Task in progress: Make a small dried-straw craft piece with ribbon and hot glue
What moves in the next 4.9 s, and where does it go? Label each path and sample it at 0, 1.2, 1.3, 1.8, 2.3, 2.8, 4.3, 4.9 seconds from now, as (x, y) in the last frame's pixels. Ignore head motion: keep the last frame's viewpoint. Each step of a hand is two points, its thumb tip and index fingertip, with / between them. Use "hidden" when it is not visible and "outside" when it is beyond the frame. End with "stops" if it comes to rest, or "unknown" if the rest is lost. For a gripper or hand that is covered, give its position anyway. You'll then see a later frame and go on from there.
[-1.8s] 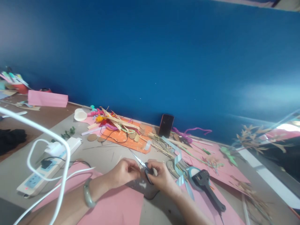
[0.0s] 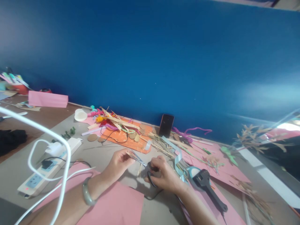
black-handled scissors: (145, 166) (146, 165) (146, 165) (150, 160) (152, 161) (146, 164) stops
left hand: (134, 160)/(135, 159) (135, 159)/(135, 160) (135, 159)/(135, 160) (134, 154)/(136, 158) (132, 153)/(136, 156) (134, 157)/(135, 158) stops
right hand: (150, 177)/(156, 175) (149, 175)/(157, 174) (149, 175)/(157, 174) (150, 165)/(159, 170) (149, 167)/(159, 169) (148, 177)/(154, 173) (149, 177)/(155, 175) (149, 177)/(156, 175)

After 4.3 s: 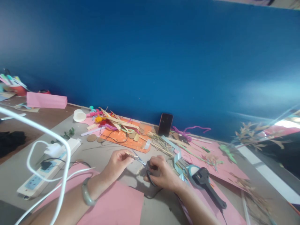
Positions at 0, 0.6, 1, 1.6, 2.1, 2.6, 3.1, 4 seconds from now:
black-handled scissors: (145, 165) (145, 165) (145, 165) (145, 165) (147, 163) (151, 157) (150, 158) (154, 156)
short dried straw piece: (132, 156) (132, 156) (131, 155) (131, 155) (126, 154) (121, 157) (117, 159) (117, 159)
left hand: (133, 158)/(136, 159) (134, 158)/(136, 159) (134, 158)/(136, 160) (134, 158)/(134, 161) (126, 151)/(126, 157) (121, 155)/(123, 157) (134, 168)/(135, 171) (139, 165)/(138, 165)
right hand: (148, 176)/(155, 174) (149, 176)/(155, 174) (147, 176)/(155, 174) (146, 176)/(155, 173) (149, 169)/(157, 170) (148, 162)/(158, 166) (152, 161)/(156, 164) (152, 160)/(156, 165)

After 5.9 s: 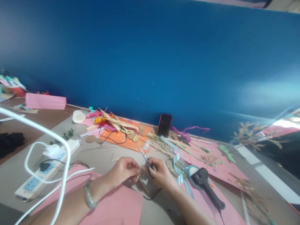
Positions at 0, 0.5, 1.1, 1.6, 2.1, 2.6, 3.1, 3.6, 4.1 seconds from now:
black-handled scissors: (148, 162) (144, 167) (141, 166) (141, 166) (142, 166) (142, 165) (148, 162) (145, 167) (145, 166)
short dried straw piece: (141, 169) (135, 160) (133, 156) (133, 156) (133, 156) (132, 156) (139, 162) (140, 169) (140, 166)
left hand: (142, 169)/(139, 171) (134, 156)/(133, 159) (134, 157)/(133, 159) (134, 157)/(133, 159) (134, 157)/(134, 160) (135, 157)/(134, 160) (137, 165)/(136, 165) (140, 169)/(139, 167) (138, 161)/(137, 164)
right hand: (145, 167)/(149, 172) (142, 173)/(145, 176) (141, 177)/(148, 176) (140, 177)/(148, 177) (141, 176)/(149, 177) (143, 173)/(150, 176) (144, 165)/(148, 172) (145, 172)/(148, 176) (144, 172)/(147, 175)

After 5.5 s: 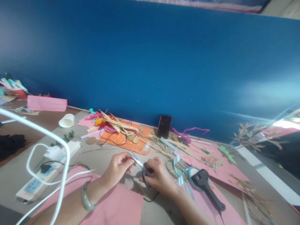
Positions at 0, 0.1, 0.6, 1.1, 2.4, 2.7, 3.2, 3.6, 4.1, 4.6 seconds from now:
short dried straw piece: (133, 159) (133, 159) (133, 158) (134, 163) (139, 178) (137, 167) (133, 158) stops
left hand: (134, 159)/(135, 164) (134, 159)/(135, 164) (135, 158)/(135, 164) (137, 163)/(133, 164) (142, 176)/(140, 178) (138, 165)/(135, 166) (133, 158)/(133, 161) stops
right hand: (142, 178)/(151, 176) (142, 177)/(151, 176) (145, 173)/(152, 175) (144, 168)/(149, 175) (144, 173)/(148, 177) (144, 172)/(149, 173) (142, 179)/(148, 177) (140, 178)/(149, 179) stops

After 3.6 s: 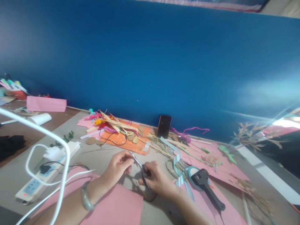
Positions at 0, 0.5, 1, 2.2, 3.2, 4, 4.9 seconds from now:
black-handled scissors: (142, 167) (142, 167) (142, 167) (148, 163) (151, 156) (149, 159) (150, 161)
short dried straw piece: (133, 157) (132, 157) (132, 157) (126, 163) (117, 161) stops
short dried straw piece: (142, 190) (142, 190) (142, 190) (142, 190) (142, 190) (139, 177) (141, 170)
left hand: (134, 159)/(133, 162) (134, 158)/(133, 162) (134, 158)/(134, 162) (126, 162)/(128, 164) (141, 183)/(140, 186) (137, 174)/(136, 176) (141, 166)/(138, 172)
right hand: (139, 178)/(148, 179) (140, 177)/(149, 178) (138, 176)/(148, 178) (146, 167)/(150, 174) (147, 159)/(154, 168) (145, 163)/(150, 169) (144, 167)/(147, 172)

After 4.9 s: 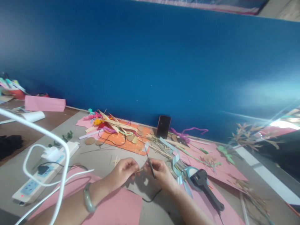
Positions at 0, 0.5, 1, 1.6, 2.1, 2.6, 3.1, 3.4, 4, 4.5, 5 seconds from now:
black-handled scissors: (149, 161) (149, 162) (147, 163) (147, 164) (147, 163) (144, 166) (144, 166) (144, 167) (144, 163) (141, 167) (141, 168)
short dried straw piece: (141, 170) (142, 169) (142, 169) (141, 170) (141, 170) (140, 170) (140, 171) (137, 180) (136, 162) (132, 158) (130, 157)
left hand: (140, 166)/(137, 172) (142, 171)/(139, 175) (141, 167)/(139, 172) (141, 172)/(138, 175) (141, 170)/(138, 174) (142, 173)/(138, 172) (141, 173)/(137, 177) (143, 175)/(139, 177) (136, 159)/(134, 163) (132, 157)/(131, 160) (132, 158)/(131, 161)
right hand: (144, 167)/(147, 172) (144, 169)/(144, 172) (143, 170)/(145, 175) (141, 170)/(144, 174) (142, 170)/(144, 175) (141, 173)/(143, 178) (143, 172)/(145, 177) (145, 174)/(146, 178) (144, 172)/(148, 172) (140, 176)/(146, 174) (139, 175)/(148, 177)

